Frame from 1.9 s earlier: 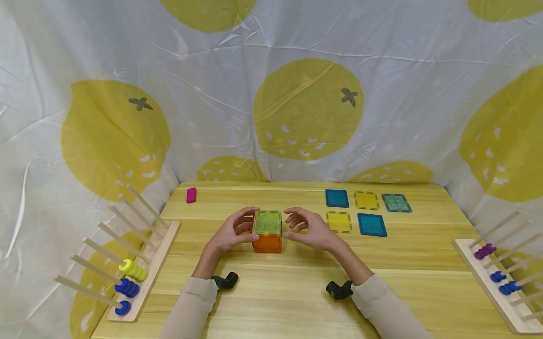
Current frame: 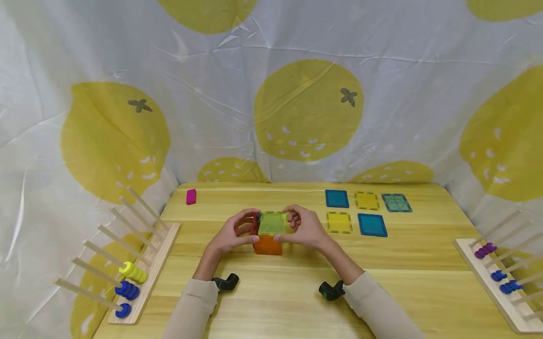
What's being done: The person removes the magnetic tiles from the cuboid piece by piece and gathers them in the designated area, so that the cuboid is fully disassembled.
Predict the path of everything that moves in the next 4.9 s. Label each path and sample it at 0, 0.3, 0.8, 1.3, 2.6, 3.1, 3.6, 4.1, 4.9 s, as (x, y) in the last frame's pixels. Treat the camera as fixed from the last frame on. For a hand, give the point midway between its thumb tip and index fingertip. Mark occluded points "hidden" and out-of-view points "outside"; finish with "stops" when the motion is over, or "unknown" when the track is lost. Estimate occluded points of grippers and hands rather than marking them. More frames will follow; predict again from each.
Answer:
yellow square magnetic tile: (272, 223) (286, 220) (324, 218) (364, 216) (406, 227) stops
right hand: (273, 226) (287, 221) (325, 219) (364, 216) (406, 227) (407, 230) (409, 228) (406, 227) (348, 216)

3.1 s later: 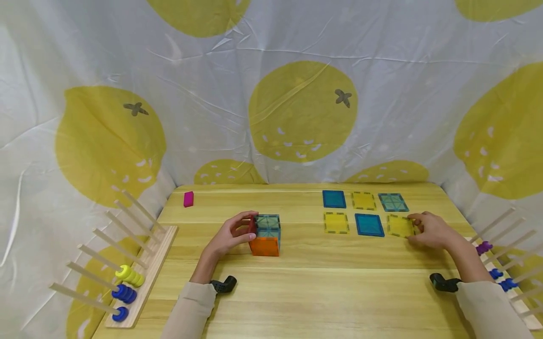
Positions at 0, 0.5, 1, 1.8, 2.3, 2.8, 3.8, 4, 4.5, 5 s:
orange square magnetic tile: (265, 247) (265, 247) (265, 247) (265, 247) (265, 247) (265, 247) (264, 246) (264, 246) (266, 246) (277, 241)
right hand: (404, 230) (405, 227) (402, 226) (344, 216) (296, 231) (277, 238) (258, 243) (256, 244) (258, 245) (275, 239)

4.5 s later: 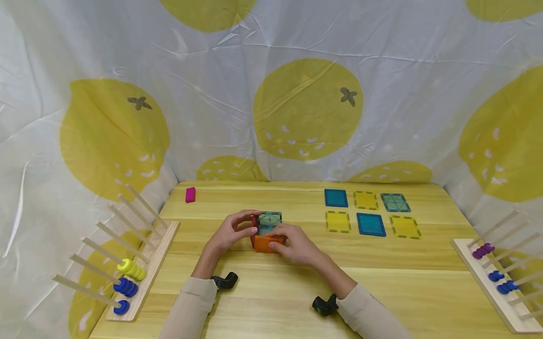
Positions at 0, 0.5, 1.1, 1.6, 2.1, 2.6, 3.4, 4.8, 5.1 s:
orange square magnetic tile: (268, 244) (279, 239) (320, 235) (341, 243) (344, 247) stops
right hand: (260, 242) (277, 236) (319, 229) (340, 237) (343, 249) (341, 251) (313, 223) (266, 217) (265, 217)

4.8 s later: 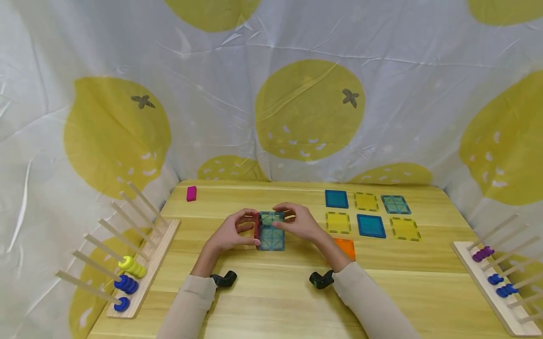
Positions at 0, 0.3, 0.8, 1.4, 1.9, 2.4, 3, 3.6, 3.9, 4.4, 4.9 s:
light blue translucent magnetic tile: (271, 218) (272, 218) (272, 218) (273, 219) (280, 216) (294, 217) (325, 221) (364, 234) (373, 242) (378, 251) (377, 254)
right hand: (267, 217) (266, 217) (262, 217) (264, 216) (276, 213) (289, 208) (325, 213) (362, 227) (373, 233) (377, 245) (377, 249)

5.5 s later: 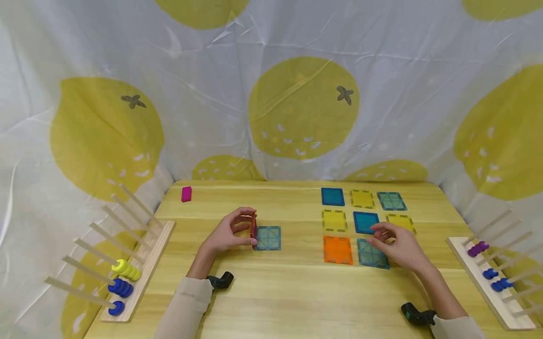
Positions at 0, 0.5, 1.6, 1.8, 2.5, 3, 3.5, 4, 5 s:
light blue translucent magnetic tile: (268, 238) (268, 238) (268, 238) (269, 237) (268, 238) (267, 239) (273, 240) (295, 236) (379, 242)
right hand: (364, 237) (331, 228) (268, 237) (264, 237) (259, 239) (260, 241) (267, 241) (288, 238) (371, 244)

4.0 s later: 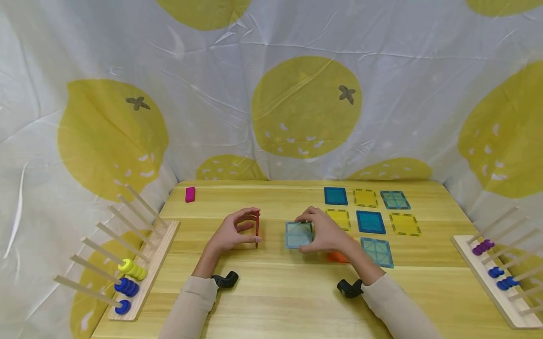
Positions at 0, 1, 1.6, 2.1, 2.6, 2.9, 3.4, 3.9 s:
light blue translucent magnetic tile: (299, 235) (383, 240) (413, 246) (414, 253) stops
red square magnetic tile: (257, 228) (257, 228) (258, 228) (257, 227) (258, 224) (261, 223) (287, 238) (327, 269)
left hand: (253, 225) (253, 225) (254, 225) (253, 225) (254, 227) (257, 227) (286, 242) (326, 271)
right hand: (291, 237) (375, 243) (404, 249) (405, 255) stops

